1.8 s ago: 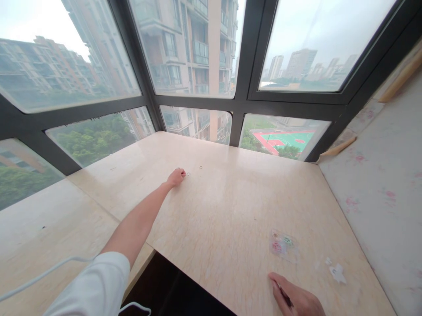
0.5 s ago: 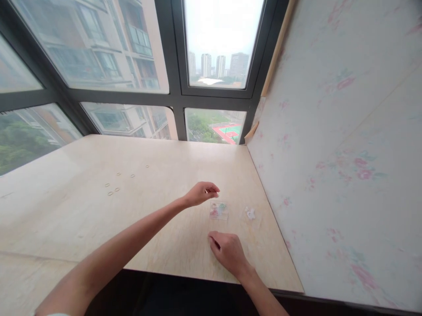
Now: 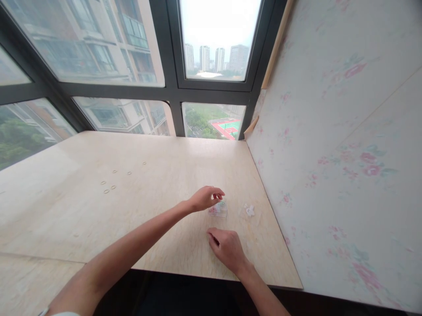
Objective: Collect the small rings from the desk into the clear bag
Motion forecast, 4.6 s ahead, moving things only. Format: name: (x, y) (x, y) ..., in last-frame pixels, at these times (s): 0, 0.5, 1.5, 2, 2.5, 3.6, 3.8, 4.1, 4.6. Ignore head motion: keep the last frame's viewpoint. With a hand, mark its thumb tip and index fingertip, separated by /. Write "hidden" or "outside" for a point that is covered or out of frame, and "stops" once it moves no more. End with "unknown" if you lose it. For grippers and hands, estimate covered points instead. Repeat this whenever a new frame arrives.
small yellow ring: (129, 173) (129, 173) (129, 173) (129, 173) (132, 180) (187, 193) (212, 195) (224, 198) hidden
left hand: (218, 200)/(225, 198) (205, 198)/(205, 199) (140, 264)/(144, 266) (157, 254)/(152, 259) (154, 252)/(151, 256) (142, 252)/(144, 256) (143, 251)/(144, 256) (146, 249)/(146, 253) (148, 242)/(147, 247)
right hand: (211, 234)/(208, 238) (211, 234)/(206, 237) (152, 218)/(153, 221) (126, 182)/(125, 177) (133, 183)/(133, 184) (181, 194)/(187, 193) (207, 195)/(212, 196) (223, 197)/(224, 198) (220, 224)/(221, 226)

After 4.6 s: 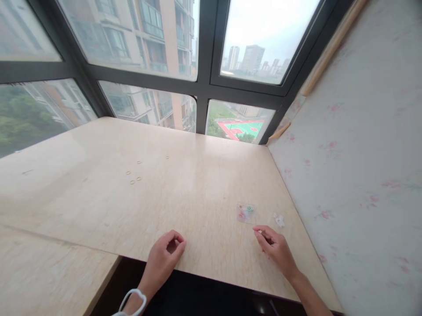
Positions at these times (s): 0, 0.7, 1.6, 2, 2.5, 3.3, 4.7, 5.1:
small yellow ring: (132, 183) hidden (148, 189) (216, 191) (253, 211) hidden hidden hidden
small yellow ring: (138, 179) (138, 179) (138, 179) (138, 179) (138, 179) (138, 179) (143, 184) (161, 187)
left hand: (183, 240)/(181, 246) (133, 183)/(135, 180) (153, 181)/(150, 186) (218, 188)/(212, 191) (252, 208)/(253, 210) (222, 251)/(223, 255) (183, 257)/(181, 260) (183, 253)/(181, 260)
right hand: (257, 232)/(254, 233) (256, 239)/(252, 237) (255, 239)/(251, 238) (256, 237)/(250, 236) (257, 236)/(251, 234) (256, 237)/(251, 237) (145, 187)/(145, 187) (160, 190)/(160, 189)

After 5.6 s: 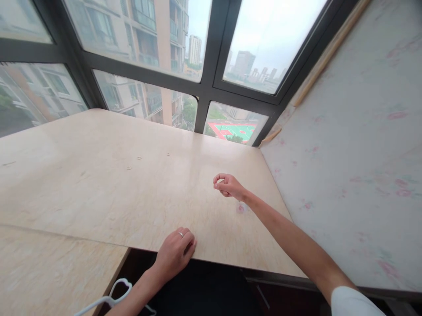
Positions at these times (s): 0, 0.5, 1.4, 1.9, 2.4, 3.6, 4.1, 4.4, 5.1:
small yellow ring: (215, 186) (254, 200) hidden hidden hidden hidden hidden hidden hidden
small yellow ring: (129, 168) (129, 168) (129, 168) (121, 173) (127, 170) (242, 190) (246, 200) hidden hidden
left hand: (194, 240)/(191, 247) (194, 240)/(192, 246) (175, 187)/(172, 191) (124, 175)/(124, 171) (127, 172)/(129, 173) (243, 191)/(243, 193) (246, 200)/(250, 203) (237, 212)/(241, 215) (193, 258)/(198, 262)
right hand: (214, 187)/(216, 185) (254, 201)/(254, 202) (243, 232)/(239, 233) (242, 233)/(237, 232) (241, 232)/(236, 232) (245, 228)/(239, 227) (247, 227)/(242, 226) (246, 226)/(242, 226) (207, 203)/(207, 205)

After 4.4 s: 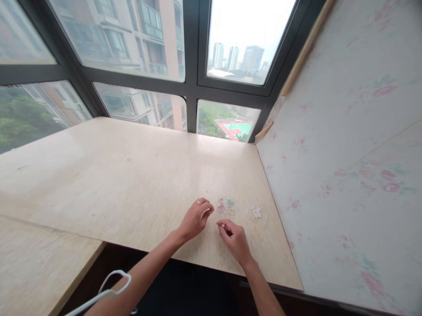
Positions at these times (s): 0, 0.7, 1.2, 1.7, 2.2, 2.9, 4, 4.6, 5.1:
small yellow ring: (156, 154) (156, 154) (156, 154) (155, 156) (164, 160) (186, 173) (230, 201) hidden hidden
left hand: (210, 211)/(214, 214) (159, 256)/(162, 260) (169, 258)/(171, 253) (182, 255)/(176, 254) (175, 256)/(172, 253) (164, 248)/(164, 254) (168, 236)/(167, 240) (128, 174)/(129, 171) (123, 163)/(124, 160)
right hand: (220, 226)/(217, 226) (172, 201)/(174, 204) (149, 162)/(151, 163) (157, 160)/(153, 158) (163, 163)/(162, 161) (185, 179)/(181, 173) (229, 207)/(224, 199) (219, 231)/(216, 227) (220, 230)/(219, 226)

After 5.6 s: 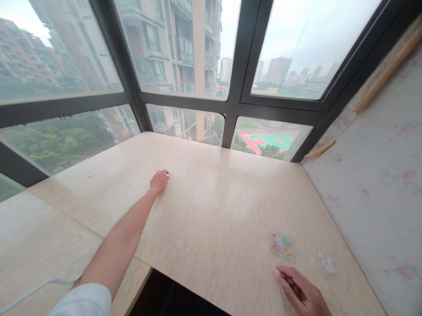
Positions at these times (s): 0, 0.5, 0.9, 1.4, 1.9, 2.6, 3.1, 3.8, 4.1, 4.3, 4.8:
small yellow ring: (168, 176) (169, 174) (169, 176) (181, 175) (239, 192) (293, 240) (295, 260) (298, 276) (298, 276) (295, 271) (285, 248)
left hand: (167, 176)/(169, 174) (168, 176)/(171, 175) (169, 177)/(170, 177) (185, 174)/(182, 175) (239, 191)/(236, 192) (294, 237)/(284, 238) (296, 263)/(290, 268) (297, 271)/(295, 278) (290, 269)/(292, 276) (287, 267)/(289, 274) (279, 251)/(285, 254)
right hand: (281, 282)/(276, 272) (280, 282)/(274, 273) (279, 281)/(273, 275) (280, 280)/(273, 272) (285, 279)/(276, 272) (291, 281)/(280, 272) (306, 281)/(299, 264) (306, 284)/(298, 280) (306, 284)/(299, 283) (307, 283)/(299, 283) (309, 277)/(305, 279)

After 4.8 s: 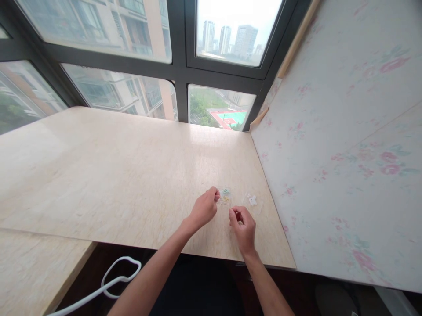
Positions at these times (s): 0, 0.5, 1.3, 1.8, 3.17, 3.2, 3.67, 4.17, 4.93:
clear plastic lid with white sticker: (253, 200) (253, 200) (253, 200) (253, 200) (223, 192) stops
left hand: (215, 201)/(218, 201) (220, 195)/(225, 198) (196, 200)/(198, 204) (194, 205)/(195, 209) (191, 203)/(192, 204) (190, 203)/(192, 204) (190, 203)/(193, 204) (189, 203)/(193, 203) (195, 204)/(197, 203)
right hand: (231, 211)/(230, 213) (229, 210)/(228, 213) (231, 210)/(230, 212) (240, 209)/(241, 207) (220, 202)/(217, 184) (220, 203)/(217, 184) (221, 203)/(216, 185) (222, 200)/(218, 184) (221, 200)/(217, 195)

